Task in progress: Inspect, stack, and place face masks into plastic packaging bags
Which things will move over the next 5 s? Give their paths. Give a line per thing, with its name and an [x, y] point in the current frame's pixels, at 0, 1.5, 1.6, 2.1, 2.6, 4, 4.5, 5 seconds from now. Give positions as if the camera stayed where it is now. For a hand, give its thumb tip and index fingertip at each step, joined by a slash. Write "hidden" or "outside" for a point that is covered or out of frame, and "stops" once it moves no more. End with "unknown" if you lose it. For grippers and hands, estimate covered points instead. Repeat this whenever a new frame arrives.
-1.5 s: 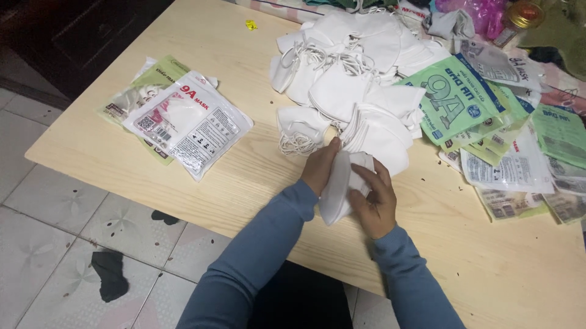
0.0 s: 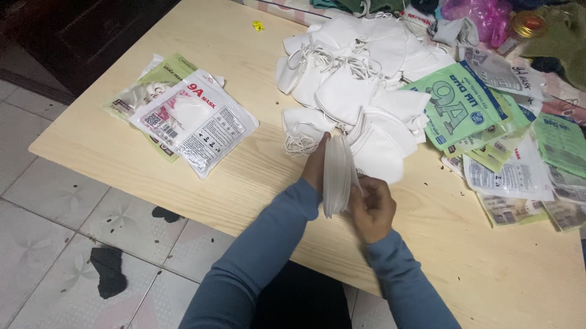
stack of white face masks: [337, 175] [386, 197] [389, 205] [373, 208] [345, 209] [396, 305] [475, 279] [479, 284]
green Bao An 9A plastic bag: [455, 105] [455, 105] [455, 105] [455, 105] [455, 105] [455, 105] [350, 217] [346, 211]
left hand: [331, 136]/[347, 146] [382, 217]/[374, 160] [384, 228]/[378, 166] [367, 229]/[352, 186] [340, 231]/[323, 194] [379, 311]/[374, 232] [381, 270]/[385, 246] [367, 259]/[366, 235]
right hand: [354, 187]/[361, 183] [382, 223]/[406, 190] [385, 228]/[405, 192] [421, 196]/[419, 180] [459, 141]/[456, 138] [392, 306]/[394, 288] [464, 279]/[488, 271] [467, 288]/[496, 273]

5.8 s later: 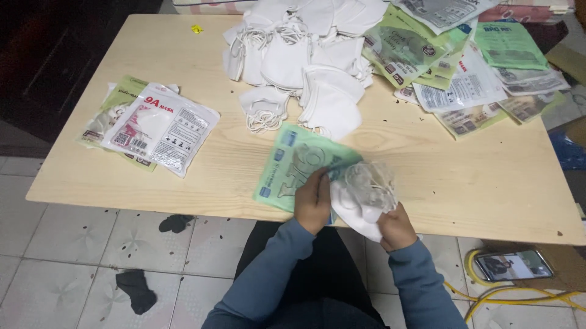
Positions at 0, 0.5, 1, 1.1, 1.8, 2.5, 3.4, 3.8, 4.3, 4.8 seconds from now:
stack of white face masks: [363, 196] [330, 188] hidden hidden hidden hidden hidden hidden hidden hidden
green Bao An 9A plastic bag: [300, 171] [321, 183] [335, 226] [322, 223] [182, 122] [174, 108] stops
stack of white folded masks: hidden hidden hidden hidden hidden hidden [325, 138] [314, 134] stops
white folded face mask: hidden hidden hidden hidden hidden hidden hidden [338, 92] [335, 100] [317, 131]
left hand: [324, 177]/[327, 166] [370, 217]/[367, 203] [299, 217]/[287, 171] [280, 210]/[275, 187] [202, 141]/[172, 114] [272, 101]/[261, 83] [308, 117]/[303, 104] [297, 114]/[302, 114] [295, 114]/[298, 114] [292, 112]/[299, 112]
right hand: [362, 201]/[361, 184] [351, 190]/[346, 189] [334, 173]/[332, 166] [332, 168]/[331, 159] [332, 179]/[330, 168] [334, 116]/[345, 91] [332, 114]/[334, 107] [339, 118]/[349, 101] [354, 103]/[356, 102] [331, 116]/[332, 111]

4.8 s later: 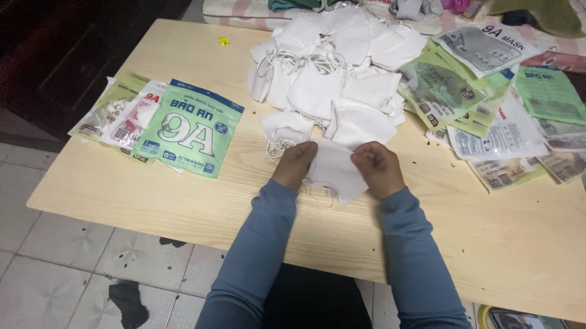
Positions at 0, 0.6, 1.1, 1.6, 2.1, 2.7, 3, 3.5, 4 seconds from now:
stack of white folded masks: [331, 171] [330, 167] [327, 164] [330, 169] [330, 170] [321, 163] [326, 170] [333, 173] [335, 173]
white folded face mask: hidden [362, 128] [372, 139] [334, 168] [332, 169] hidden hidden hidden hidden
white folded face mask: hidden hidden hidden hidden [364, 125] [376, 138] [341, 170] [336, 172] hidden
left hand: [313, 147]/[319, 147] [310, 146]/[316, 144] [304, 145]/[310, 144] [309, 146]/[317, 144] [315, 147]/[321, 145] [303, 144]/[308, 140] [313, 147]/[318, 145] [322, 150]/[327, 146] [317, 149]/[321, 146]
right hand: [355, 158]/[356, 153] [367, 151]/[373, 145] [393, 137]/[401, 138] [349, 157]/[353, 154] [348, 154]/[353, 153] [396, 137]/[398, 136] [360, 152]/[363, 147] [351, 155]/[353, 153] [373, 141]/[389, 123]

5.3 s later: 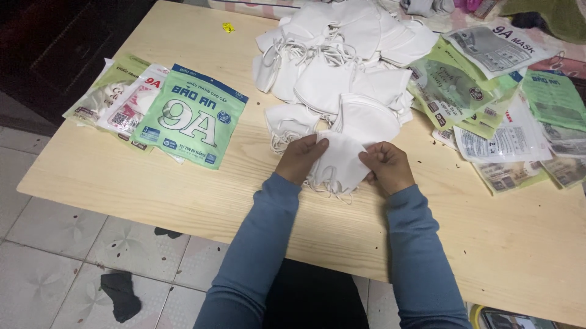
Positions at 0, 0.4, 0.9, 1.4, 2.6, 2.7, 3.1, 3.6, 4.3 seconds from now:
white folded face mask: hidden [368, 119] [364, 127] [360, 133] [343, 162] hidden hidden hidden hidden
white folded face mask: hidden hidden hidden hidden hidden hidden [365, 121] [396, 119] [343, 160]
right hand: [360, 155]/[365, 154] [382, 137]/[398, 126] [390, 136]/[396, 133] [383, 141]/[391, 139] [357, 152]/[361, 153] [370, 141]/[374, 141] [377, 139]/[395, 119] [423, 130]/[429, 131] [363, 151]/[367, 151]

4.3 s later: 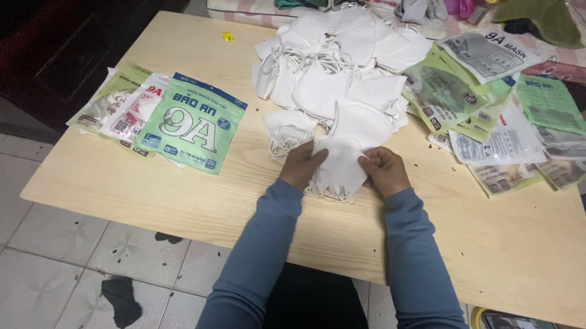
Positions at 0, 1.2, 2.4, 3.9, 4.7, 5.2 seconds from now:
white folded face mask: hidden hidden hidden [359, 123] [395, 131] [348, 156]
left hand: [330, 150]/[328, 141] [326, 155]/[338, 145] [327, 147]/[329, 149] [324, 145]/[325, 150] [331, 154]/[334, 148] [319, 140]/[324, 143]
right hand: [361, 155]/[365, 154] [376, 144]/[390, 135] [375, 144]/[388, 134] [372, 155]/[373, 154] [414, 136]/[423, 140] [371, 148]/[381, 147]

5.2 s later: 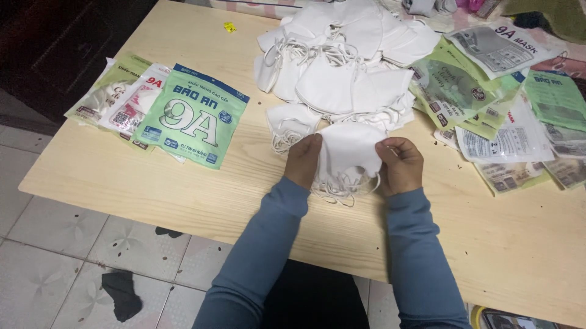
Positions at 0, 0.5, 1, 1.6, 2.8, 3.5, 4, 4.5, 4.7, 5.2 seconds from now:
stack of white folded masks: [345, 170] [342, 166] [351, 163] [358, 165] [333, 165] [339, 167] [344, 169] [341, 168] [337, 174] [335, 173]
small bundle of white masks: [292, 126] [292, 126] [282, 125] [279, 126] [392, 162] [408, 152] stops
white folded face mask: hidden hidden hidden hidden hidden [404, 145] [348, 165] hidden hidden hidden
white folded face mask: hidden hidden hidden hidden hidden hidden hidden hidden [385, 161] [392, 150]
left hand: [322, 136]/[327, 139] [328, 137]/[325, 138] [324, 145]/[323, 141] [326, 146]/[330, 149] [314, 134]/[311, 134] [321, 141]/[324, 141] [332, 141]/[336, 139] [319, 138]/[326, 137] [327, 145]/[328, 145] [323, 146]/[325, 147]
right hand: [375, 144]/[385, 143] [370, 148]/[376, 143] [280, 131]/[287, 115] [285, 126]/[288, 107] [394, 151]/[419, 130] [428, 140]/[439, 142] [370, 152]/[373, 149] [383, 154]/[405, 126] [385, 155]/[402, 138] [416, 142]/[421, 141]

